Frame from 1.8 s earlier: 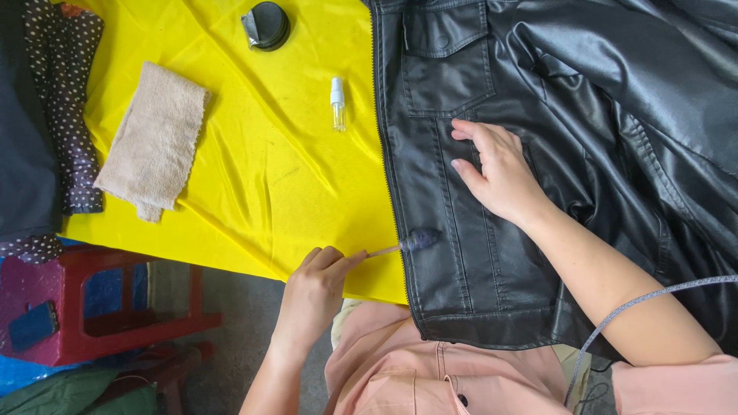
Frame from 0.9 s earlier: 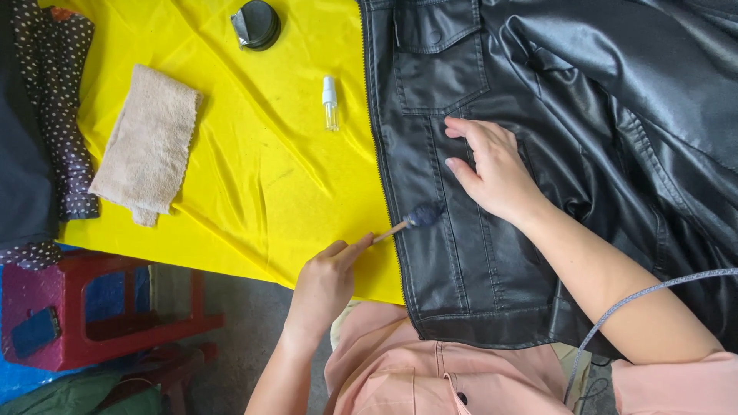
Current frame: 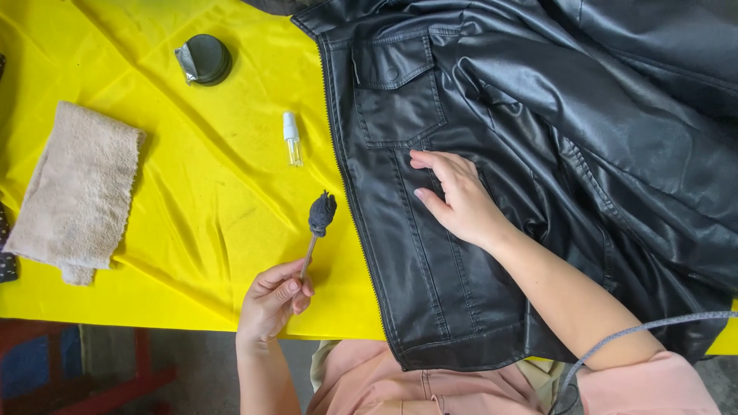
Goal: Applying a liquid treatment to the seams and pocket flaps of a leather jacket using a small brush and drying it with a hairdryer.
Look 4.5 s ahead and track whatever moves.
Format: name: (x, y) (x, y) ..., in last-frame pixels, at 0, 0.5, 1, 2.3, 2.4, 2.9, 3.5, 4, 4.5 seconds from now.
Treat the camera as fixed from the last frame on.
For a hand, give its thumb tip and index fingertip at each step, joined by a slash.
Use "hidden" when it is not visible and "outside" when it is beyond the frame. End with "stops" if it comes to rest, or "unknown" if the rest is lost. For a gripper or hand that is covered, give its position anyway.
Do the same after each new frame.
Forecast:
wooden stick brush with dark cloth tip: (311, 247) (315, 242) (312, 239) (319, 244) (315, 247) (167, 107) (173, 90) (288, 239) (273, 251)
left hand: (295, 285)/(304, 261) (293, 281)/(302, 256) (290, 278)/(299, 252) (300, 286)/(305, 256) (300, 286)/(304, 254) (153, 140)/(152, 118) (169, 122)/(160, 97) (274, 263)/(279, 254) (261, 268)/(266, 255)
right hand: (420, 191)/(412, 157) (423, 193)/(412, 160) (423, 196)/(412, 161) (421, 195)/(409, 164) (419, 197)/(409, 165) (420, 198)/(410, 166) (423, 194)/(411, 163) (439, 143)/(433, 113) (392, 180)/(380, 142)

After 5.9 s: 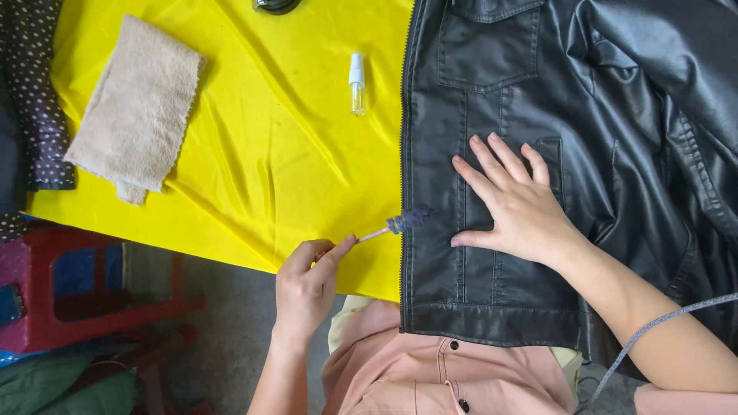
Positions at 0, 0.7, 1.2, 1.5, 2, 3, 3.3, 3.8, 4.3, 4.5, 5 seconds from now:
wooden stick brush with dark cloth tip: (374, 235) (381, 211) (398, 235) (409, 208) (421, 232) (381, 214) (389, 241) (377, 235) (375, 231) (376, 217) (397, 235)
left hand: (332, 252)/(349, 237) (342, 237)/(363, 215) (355, 248)/(377, 233) (366, 227)/(384, 219) (372, 240)/(396, 239) (343, 235)/(363, 222) (345, 256)/(368, 247) (333, 251)/(353, 241) (333, 246)/(354, 237) (338, 242)/(355, 229) (350, 250)/(371, 242)

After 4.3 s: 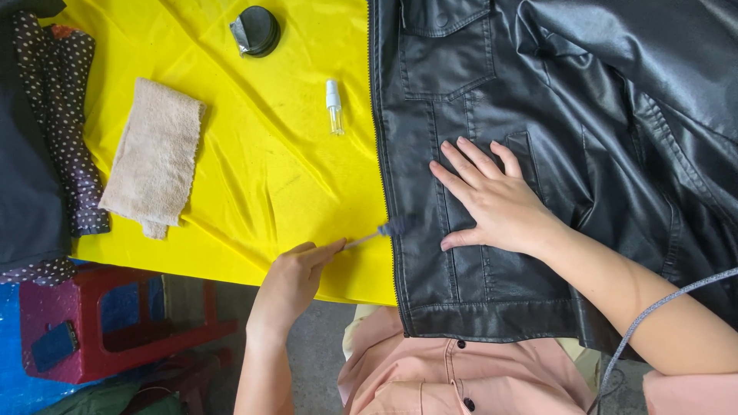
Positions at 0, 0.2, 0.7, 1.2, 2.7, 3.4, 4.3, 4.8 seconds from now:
wooden stick brush with dark cloth tip: (362, 240) (362, 227) (379, 241) (381, 240) (371, 246) (397, 219) (398, 219) (387, 218)
left hand: (324, 258)/(343, 247) (328, 253)/(344, 240) (336, 259)/(356, 250) (346, 262)/(361, 250) (341, 278)/(351, 261) (363, 243)/(375, 231) (368, 244)/(381, 232) (357, 238)/(368, 231)
right hand: (441, 248)/(434, 170) (441, 249)/(435, 169) (440, 249)/(434, 168) (441, 248)/(434, 169) (440, 247)/(435, 167) (441, 245)/(435, 167) (444, 249)/(441, 153) (445, 250)/(440, 152)

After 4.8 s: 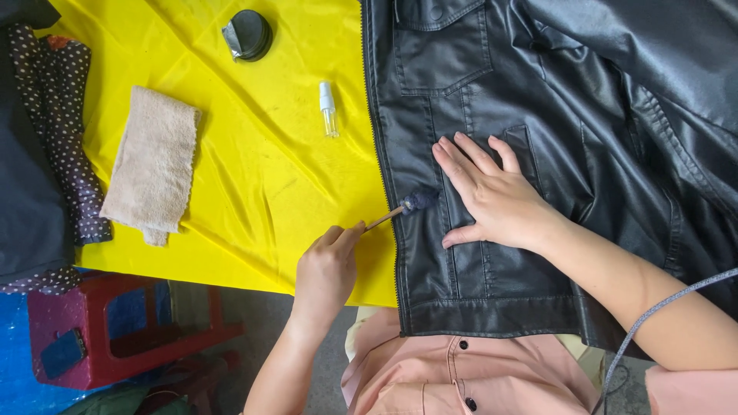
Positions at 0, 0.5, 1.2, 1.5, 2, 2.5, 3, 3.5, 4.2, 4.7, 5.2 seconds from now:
wooden stick brush with dark cloth tip: (385, 218) (371, 225) (381, 230) (364, 224) (354, 201) stops
small clear spray bottle with white cap: (327, 110) (327, 110) (327, 110) (327, 110) (329, 102) (292, 78) (282, 86) (274, 90) (317, 99) (324, 120) (324, 120)
left hand: (355, 239)/(365, 231) (350, 251)/(358, 240) (347, 256)/(359, 243) (327, 246)/(340, 231) (334, 124)/(315, 96) (304, 114)/(294, 83) (299, 121)/(284, 83) (294, 119)/(281, 88) (301, 125)/(299, 97) (396, 143)/(406, 139) (457, 169)/(456, 182)
right hand: (443, 249)/(435, 150) (445, 251)/(435, 154) (444, 252)/(434, 153) (443, 252)/(435, 153) (443, 252)/(435, 153) (443, 247)/(434, 154) (440, 247)/(433, 152) (439, 250)/(433, 154) (442, 246)/(437, 154) (456, 180)/(454, 149) (463, 182)/(468, 178)

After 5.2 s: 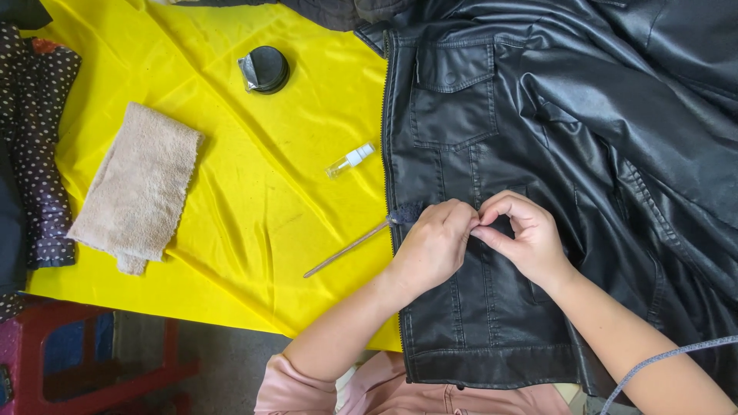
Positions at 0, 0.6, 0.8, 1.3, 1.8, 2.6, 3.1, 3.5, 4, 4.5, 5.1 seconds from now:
small clear spray bottle with white cap: (351, 160) (351, 160) (351, 160) (351, 160) (427, 125) (605, 120) (600, 101) (483, 76) (294, 147) (305, 146) (305, 146)
left hand: (476, 218)/(473, 229) (478, 219)/(479, 201) (481, 230)/(473, 178) (362, 248)/(355, 213) (427, 155)/(427, 127) (618, 150)/(642, 95) (609, 136)/(635, 85) (494, 113)/(477, 65) (317, 160)/(280, 132) (501, 232)/(520, 216) (469, 195)/(475, 203)
right hand: (475, 228)/(481, 225) (477, 230)/(486, 229) (477, 243)/(492, 244) (477, 222)/(462, 189) (504, 189)/(491, 168) (604, 152)/(599, 149) (600, 145)/(591, 144) (595, 133)/(606, 96) (512, 163)/(560, 102) (463, 215)/(501, 133) (452, 215)/(485, 146)

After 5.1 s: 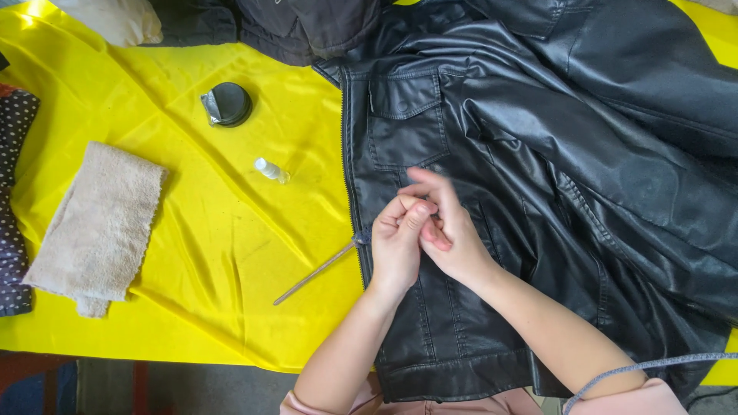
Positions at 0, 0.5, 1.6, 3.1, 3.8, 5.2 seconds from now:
wooden stick brush with dark cloth tip: (330, 262) (330, 262) (330, 262) (377, 301) (352, 327) (389, 341)
left hand: (425, 204)/(432, 211) (435, 216)/(444, 205) (370, 194)/(396, 159) (342, 331)/(351, 307) (334, 357)/(351, 353) (354, 372)/(377, 345)
right hand: (410, 222)/(435, 158) (408, 223)/(432, 156) (362, 309)/(371, 212) (406, 212)/(392, 202) (406, 222)/(390, 210) (406, 223)/(388, 211)

